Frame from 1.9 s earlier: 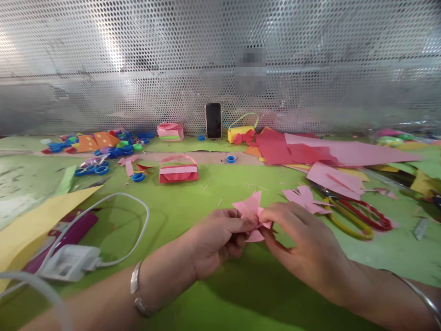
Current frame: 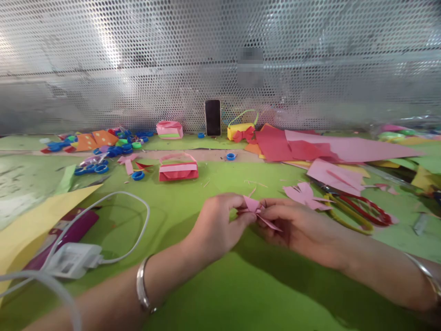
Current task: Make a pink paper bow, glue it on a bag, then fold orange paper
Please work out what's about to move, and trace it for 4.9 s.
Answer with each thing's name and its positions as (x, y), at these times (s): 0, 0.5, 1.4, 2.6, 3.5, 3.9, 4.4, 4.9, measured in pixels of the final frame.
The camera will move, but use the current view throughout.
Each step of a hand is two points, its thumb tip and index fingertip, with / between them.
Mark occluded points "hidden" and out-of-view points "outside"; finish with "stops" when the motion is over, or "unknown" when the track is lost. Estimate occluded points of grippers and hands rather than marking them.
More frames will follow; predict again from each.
pink paper bow: (258, 212) (250, 209) (254, 209) (254, 227) (268, 236) (267, 234) (270, 240) (272, 247)
scissors with red and yellow handles: (350, 206) (350, 206) (350, 206) (350, 206) (354, 202) (395, 259) (375, 263) (361, 267)
left hand: (256, 214)/(260, 217) (251, 208)/(249, 214) (267, 208)/(255, 211) (250, 226)/(250, 232) (249, 225)/(261, 239) (247, 226)/(261, 236) (255, 229)/(262, 239) (254, 234)/(265, 247)
right hand: (255, 215)/(258, 214) (259, 221)/(250, 209) outside outside (365, 210)/(343, 190) (379, 250)/(340, 220) (359, 256)/(311, 230) (348, 260)/(309, 246)

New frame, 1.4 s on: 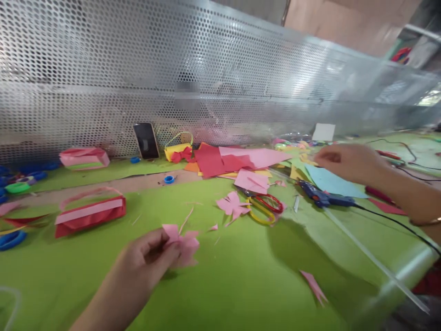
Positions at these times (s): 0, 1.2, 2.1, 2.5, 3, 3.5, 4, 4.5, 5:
pink paper bow: (182, 246) (186, 266) (192, 275) (192, 272) (196, 278) (197, 286) (200, 290) stops
scissors with red and yellow handles: (260, 204) (260, 204) (265, 206) (278, 252) (257, 270) (250, 280) (255, 283) (251, 284) (253, 287)
left hand: (191, 241)/(186, 246) (182, 266)/(181, 274) (176, 268)/(182, 283) (174, 271)/(183, 280) (184, 270)/(185, 282) (182, 277)/(188, 291) (184, 280)/(190, 295) (186, 282)/(190, 296) (190, 274)/(186, 294)
right hand: (316, 158)/(315, 163) (336, 199)/(319, 194) (275, 208)/(262, 195) (281, 241)/(256, 226) (267, 256)/(232, 248) (259, 265)/(233, 264) (257, 273)/(243, 274) (255, 278)/(237, 279) (256, 298)/(244, 300)

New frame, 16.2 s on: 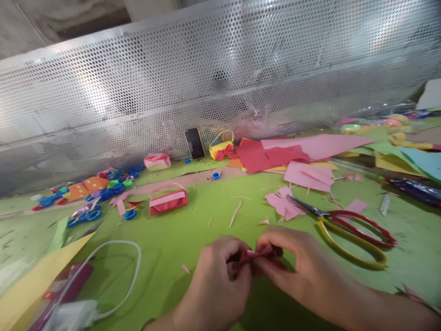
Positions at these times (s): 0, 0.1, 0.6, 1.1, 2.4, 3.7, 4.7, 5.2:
pink paper bow: (252, 257) (252, 257) (254, 259) (252, 256) (255, 255) (258, 248) (252, 249) (254, 248)
left hand: (249, 265)/(251, 273) (248, 265)/(252, 273) (259, 258)/(253, 265) (262, 250)/(253, 263) (262, 253)/(251, 260) (236, 223)/(235, 237) (258, 246)/(249, 245) (261, 257)/(252, 249)
right hand: (255, 255)/(264, 266) (255, 255)/(266, 268) (252, 257)/(264, 264) (249, 253)/(259, 263) (256, 252)/(261, 259) (253, 243)/(258, 253) (244, 245)/(257, 256) (249, 248)/(262, 262)

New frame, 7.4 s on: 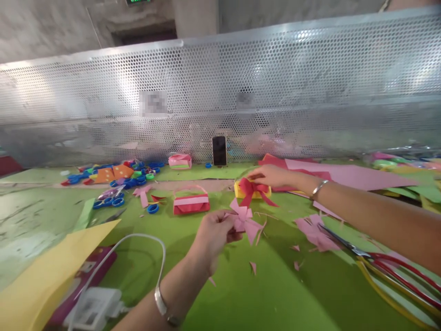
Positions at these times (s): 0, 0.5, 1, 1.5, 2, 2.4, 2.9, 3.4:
pink paper bow: (244, 221) (249, 225) (273, 249) (277, 244) (274, 251) (270, 249) (263, 240) (273, 250)
left hand: (234, 218)/(242, 220) (238, 223)/(246, 222) (257, 241)/(260, 224) (276, 263)/(261, 229) (276, 256)/(261, 228) (268, 255)/(260, 228) (265, 246)/(254, 226) (298, 258)/(277, 248)
right hand: (249, 184)/(246, 182) (261, 190)/(254, 190) (280, 264)/(269, 237) (289, 256)/(273, 231) (294, 258)/(273, 240) (298, 248)/(281, 235) (296, 248)/(290, 249) (281, 257)/(282, 269)

